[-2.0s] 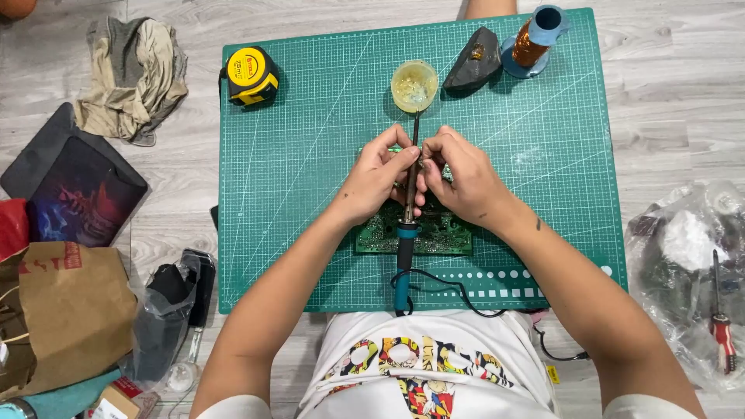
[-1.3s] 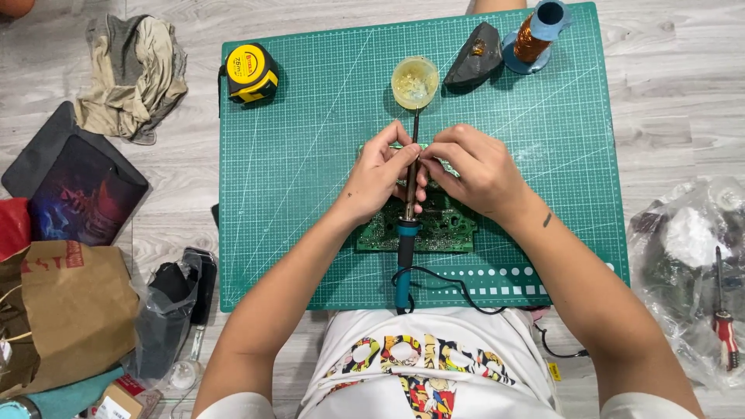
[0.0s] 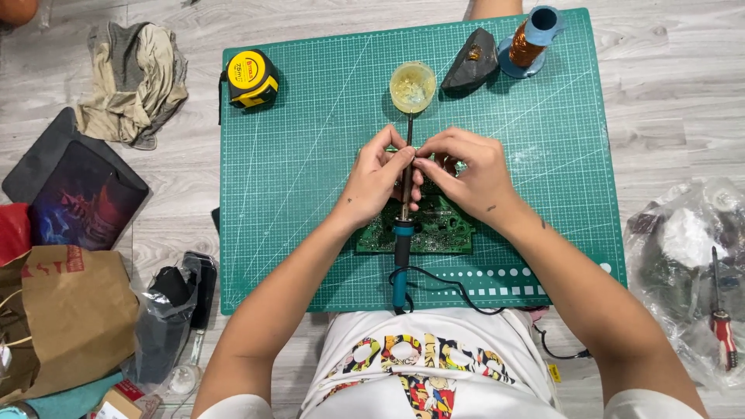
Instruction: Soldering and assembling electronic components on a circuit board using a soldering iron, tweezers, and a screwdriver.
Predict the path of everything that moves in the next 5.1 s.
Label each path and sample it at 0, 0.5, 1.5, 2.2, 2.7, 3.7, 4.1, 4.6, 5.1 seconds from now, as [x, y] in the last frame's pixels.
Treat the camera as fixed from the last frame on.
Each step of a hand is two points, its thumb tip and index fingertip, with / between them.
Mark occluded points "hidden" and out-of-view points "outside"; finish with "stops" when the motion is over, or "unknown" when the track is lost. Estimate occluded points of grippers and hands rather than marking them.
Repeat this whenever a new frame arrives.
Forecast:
left hand: [409, 148]/[411, 151] [411, 162]/[412, 150] [413, 154]/[418, 143] [408, 149]/[417, 149] [408, 151]/[417, 153] [407, 154]/[413, 156] [410, 156]/[414, 156] [413, 170]/[420, 163] [419, 169]/[421, 159]
right hand: [420, 158]/[421, 156] [424, 156]/[424, 157] [421, 155]/[424, 151] [416, 158]/[418, 152] [420, 153]/[419, 148] [427, 149]/[428, 157] [428, 150]/[429, 158] [431, 156]/[431, 166] [430, 154]/[432, 166]

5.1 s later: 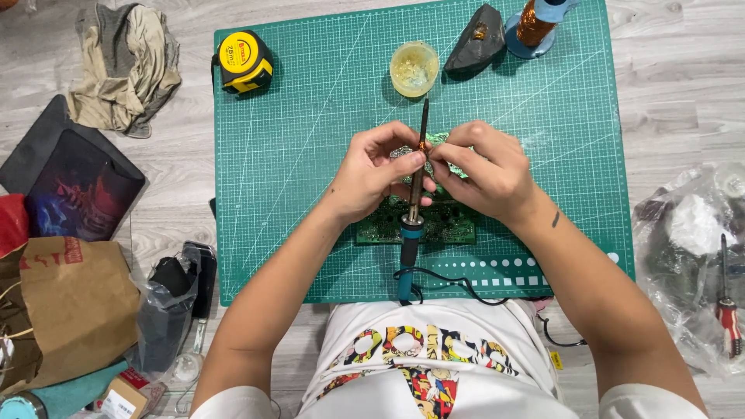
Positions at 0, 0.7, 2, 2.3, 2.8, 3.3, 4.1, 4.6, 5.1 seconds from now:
teal and black soldering iron: [414, 211] [417, 209] [423, 209] [425, 208] [430, 204] [427, 205] stops
small coil of copper wire: [423, 148] [427, 146] [437, 146] [438, 145] [444, 140] [441, 142] [439, 141] [433, 141] [430, 140]
left hand: [421, 158]/[423, 148] [422, 152]/[427, 144] [431, 154]/[430, 145] [385, 124]/[432, 142] [397, 134]/[439, 133] [425, 152]/[433, 140] [430, 155]/[434, 139] [429, 154]/[431, 135] [425, 151]/[431, 136]
right hand: [433, 142]/[435, 156] [436, 146]/[438, 150] [452, 136]/[448, 143] [455, 137]/[452, 141] [457, 133]/[457, 135] [455, 133]/[454, 136] [455, 132]/[448, 136] [448, 137]/[446, 138] [440, 140]/[439, 144]

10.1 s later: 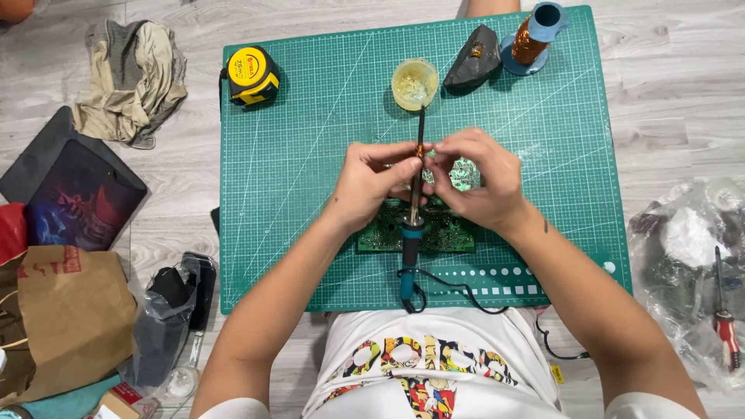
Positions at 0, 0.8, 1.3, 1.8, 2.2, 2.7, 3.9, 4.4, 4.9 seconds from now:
teal and black soldering iron: [413, 214] [431, 253] [434, 259] [434, 260] [435, 259] [435, 248] [439, 235] [438, 235] [436, 228]
small coil of copper wire: [420, 151] [450, 217] [455, 225] [454, 227] [455, 225] [455, 211] [459, 192] [457, 189] [452, 178]
left hand: [421, 161]/[425, 143] [445, 236]/[450, 202] [452, 243]/[457, 210] [446, 249]/[456, 219] [447, 246]/[457, 216] [447, 229]/[458, 202] [446, 212]/[457, 183] [449, 213]/[456, 183] [448, 207]/[451, 170]
right hand: [435, 156]/[431, 143] [454, 218]/[477, 227] [458, 230]/[491, 244] [461, 246]/[491, 251] [461, 254]/[479, 257] [463, 234]/[447, 268] [482, 209]/[474, 198] [473, 209]/[468, 195] [473, 192]/[470, 185]

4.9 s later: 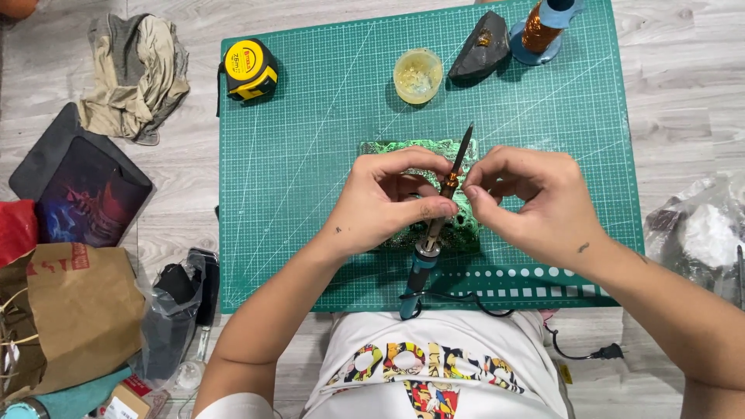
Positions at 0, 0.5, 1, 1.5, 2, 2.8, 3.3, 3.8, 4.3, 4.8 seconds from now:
left hand: [446, 213]/[451, 174] [448, 212]/[452, 173] [450, 205]/[453, 169] [454, 203]/[455, 166] [441, 171]/[450, 165] [434, 169]/[441, 164] [441, 183]/[450, 165] [443, 196]/[444, 167] [431, 175]/[439, 154] [433, 173]/[431, 170]
right hand: [473, 197]/[470, 190] [467, 193]/[465, 190] [464, 189]/[463, 194] [465, 201]/[462, 203] [475, 179]/[472, 183] [451, 173]/[449, 173] [461, 159]/[454, 166] [457, 158]/[461, 172] [464, 146]/[455, 171] [455, 154]/[448, 173]

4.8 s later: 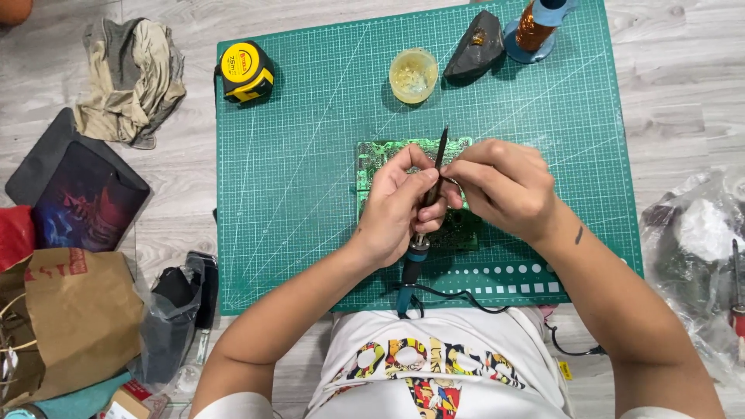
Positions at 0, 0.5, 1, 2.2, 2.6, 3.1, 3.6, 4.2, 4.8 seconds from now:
left hand: [431, 171]/[429, 168] [448, 192]/[442, 171] [437, 169]/[451, 166] [429, 165]/[438, 160] [430, 164]/[440, 164] [423, 157]/[432, 161] [427, 161]/[429, 165] [426, 164]/[428, 169] [430, 165]/[431, 171]
right hand: [454, 152]/[447, 170] [453, 162]/[450, 168] [461, 141]/[455, 156] [453, 160]/[449, 166] [450, 168]/[448, 178] [441, 174]/[440, 181] [437, 173]/[441, 179] [444, 170]/[443, 173] [449, 165]/[447, 162]

